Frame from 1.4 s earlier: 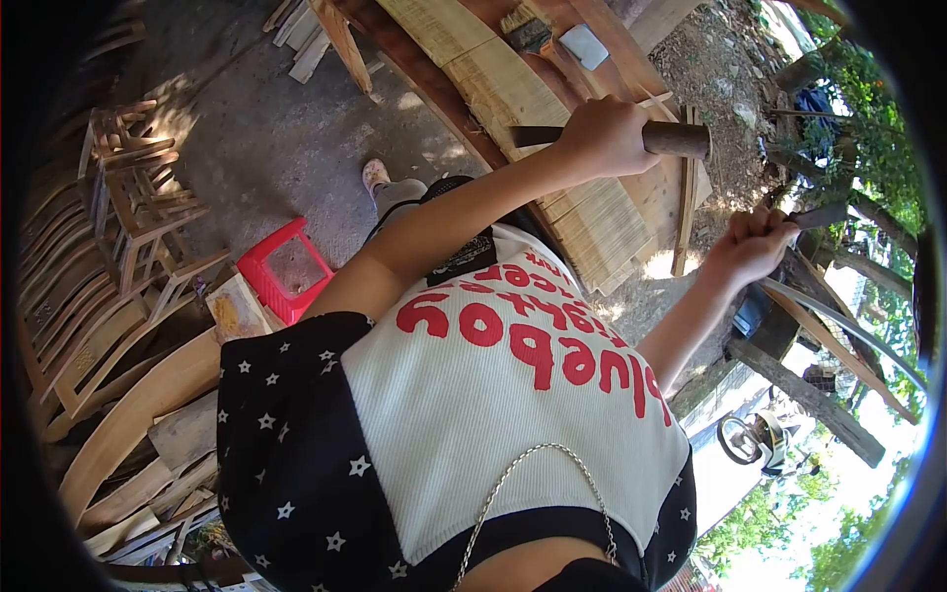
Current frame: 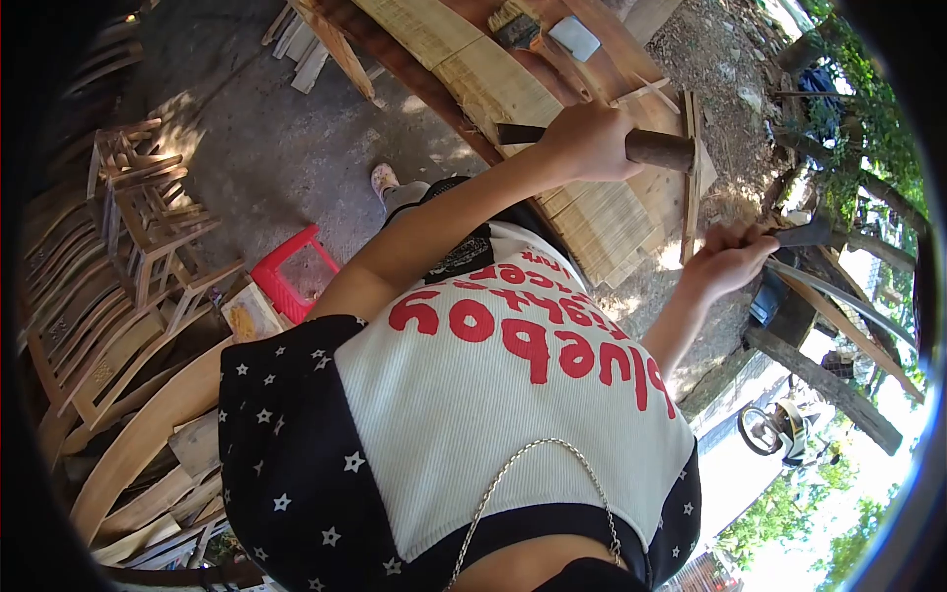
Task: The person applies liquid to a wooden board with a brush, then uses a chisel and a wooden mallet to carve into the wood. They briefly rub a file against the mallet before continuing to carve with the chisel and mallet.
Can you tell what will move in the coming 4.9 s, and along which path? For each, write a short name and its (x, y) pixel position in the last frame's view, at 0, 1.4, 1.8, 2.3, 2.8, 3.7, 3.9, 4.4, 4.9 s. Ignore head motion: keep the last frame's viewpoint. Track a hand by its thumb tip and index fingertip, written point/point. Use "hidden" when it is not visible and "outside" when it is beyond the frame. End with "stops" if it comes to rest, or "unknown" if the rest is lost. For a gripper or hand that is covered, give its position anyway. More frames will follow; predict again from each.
wide chisel with round wooden handle: (595, 142) (523, 50) (506, 56) (500, 46) (519, 55) (510, 64) (508, 66) (511, 76) (515, 75)
flat dark metal bar (file-like striker): (780, 238) (741, 215) (739, 194) (773, 157) hidden hidden hidden (613, 56) hidden
left hand: (629, 161)/(616, 146) (565, 35)/(536, 51) (551, 35)/(523, 55) (550, 30)/(522, 49) (561, 61)/(549, 72) unknown
right hand: (765, 229)/(739, 237) (736, 230)/(701, 236) (734, 210)/(697, 217) (761, 179)/(719, 175) (689, 49)/(686, 89) unknown

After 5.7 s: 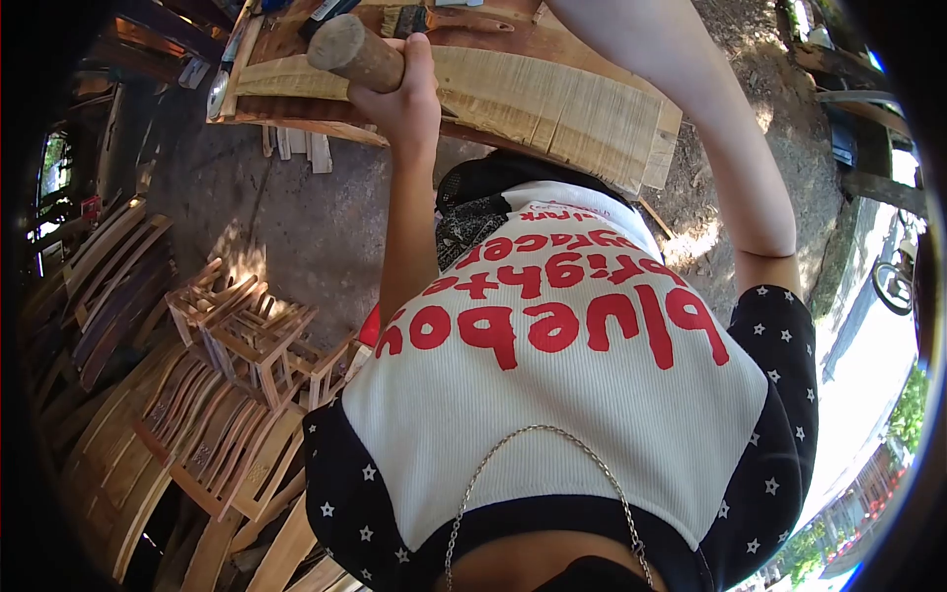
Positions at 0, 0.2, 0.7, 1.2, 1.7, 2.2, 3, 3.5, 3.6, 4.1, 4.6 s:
wide chisel with round wooden handle: (382, 73) (397, 67) (409, 66) (422, 68) (429, 68) (428, 69) (431, 74) (423, 84) (423, 87) (370, 85) (412, 73)
flat dark metal bar (file-like striker): hidden hidden outside (443, 11) (433, 6) (441, 5) outside (425, 26) (437, 19) outside outside
left hand: (417, 37)/(417, 54) (432, 37)/(429, 51) (448, 37)/(445, 51) (461, 39)/(456, 59) (467, 41)/(462, 60) (468, 42)/(460, 59) (468, 43)/(461, 60) (455, 49)/(449, 62) (456, 56)/(450, 70) (408, 47)/(401, 63) (449, 42)/(442, 60)
right hand: outside outside outside/(511, 13) outside/(541, 0) outside/(534, 7) outside outside/(544, 18) (493, 32)/(506, 34) outside/(527, 4) outside outside/(620, 22)

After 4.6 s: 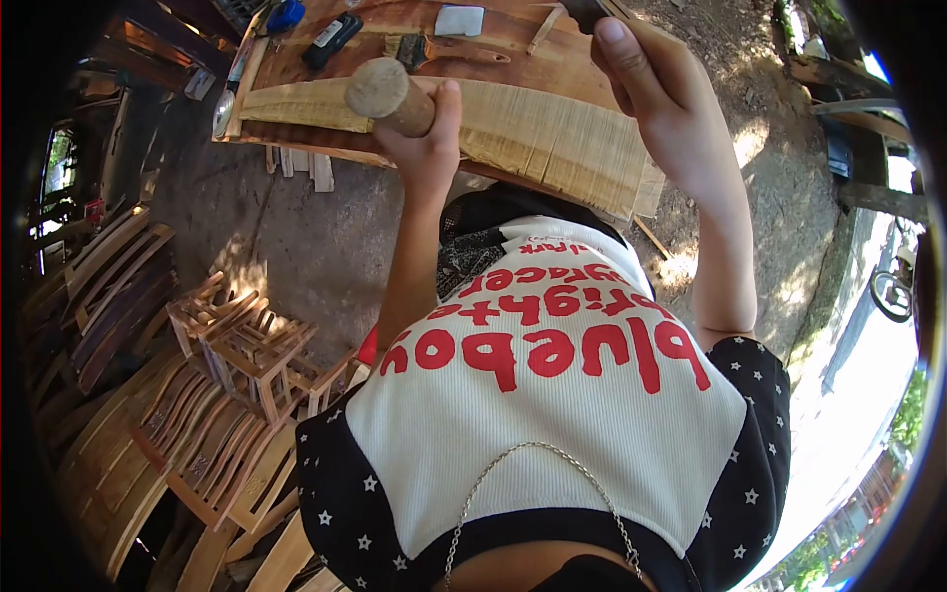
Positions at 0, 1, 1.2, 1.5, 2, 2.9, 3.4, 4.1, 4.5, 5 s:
wide chisel with round wooden handle: (411, 114) (467, 124) (465, 140) (432, 118) (483, 131) (546, 165) (545, 159) (523, 167) (503, 157) (488, 160)
flat dark metal bar (file-like striker): (589, 15) outside outside outside (660, 22) (682, 112) (781, 159) (685, 204) (627, 231) (650, 263)
left hand: (447, 83)/(440, 101) (504, 114)/(495, 101) (515, 127)/(496, 115) (487, 95)/(456, 100) (522, 134)/(510, 111) (579, 198)/(597, 163) (574, 183)/(584, 154) (553, 179)/(555, 166) (543, 178)/(536, 160) (522, 178)/(521, 161)
right hand: (601, 11)/(609, 72) (598, 25)/(609, 80) (614, 18)/(619, 73) (637, 27)/(638, 78) (675, 53)/(666, 96) (694, 130)/(683, 168) (788, 173)/(756, 203) (670, 246)/(650, 264) (622, 260)/(591, 287) (620, 264)/(594, 280)

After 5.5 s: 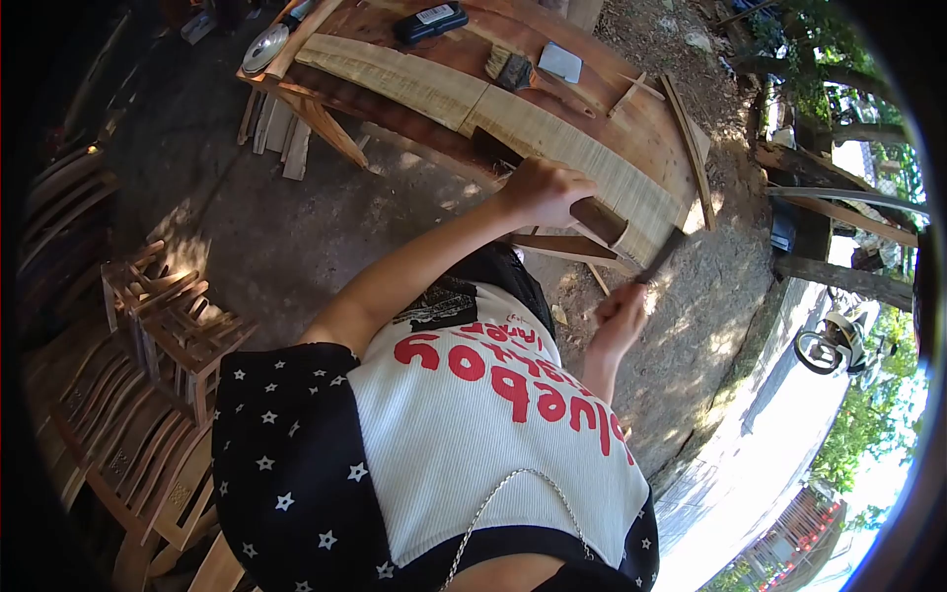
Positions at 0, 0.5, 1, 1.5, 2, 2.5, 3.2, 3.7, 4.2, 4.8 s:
wide chisel with round wooden handle: (547, 188) (561, 206) (569, 222) (567, 215) (561, 213) (551, 205) (530, 193) (589, 254) (604, 241) (582, 196)
flat dark metal bar (file-like striker): (651, 269) (690, 291) (720, 371) (627, 292) (675, 355) (629, 294) (658, 306) (682, 321) (728, 416) (654, 292)
left hand: (581, 212)/(584, 199) (588, 231)/(588, 223) (589, 250)/(603, 239) (592, 242)/(595, 231) (587, 242)/(592, 233) (574, 232)/(584, 224) (554, 214)/(566, 206) (608, 278)/(620, 270) (624, 277)/(627, 267) (608, 230)/(617, 216)
right hand: (653, 291)/(622, 305) (676, 303)/(647, 315) (709, 369)/(679, 372) (651, 340)/(617, 346) (659, 342)/(626, 340) (627, 316)/(600, 324) (636, 311)/(607, 319) (674, 332)/(649, 338) (723, 406)/(704, 399) (651, 317)/(624, 327)

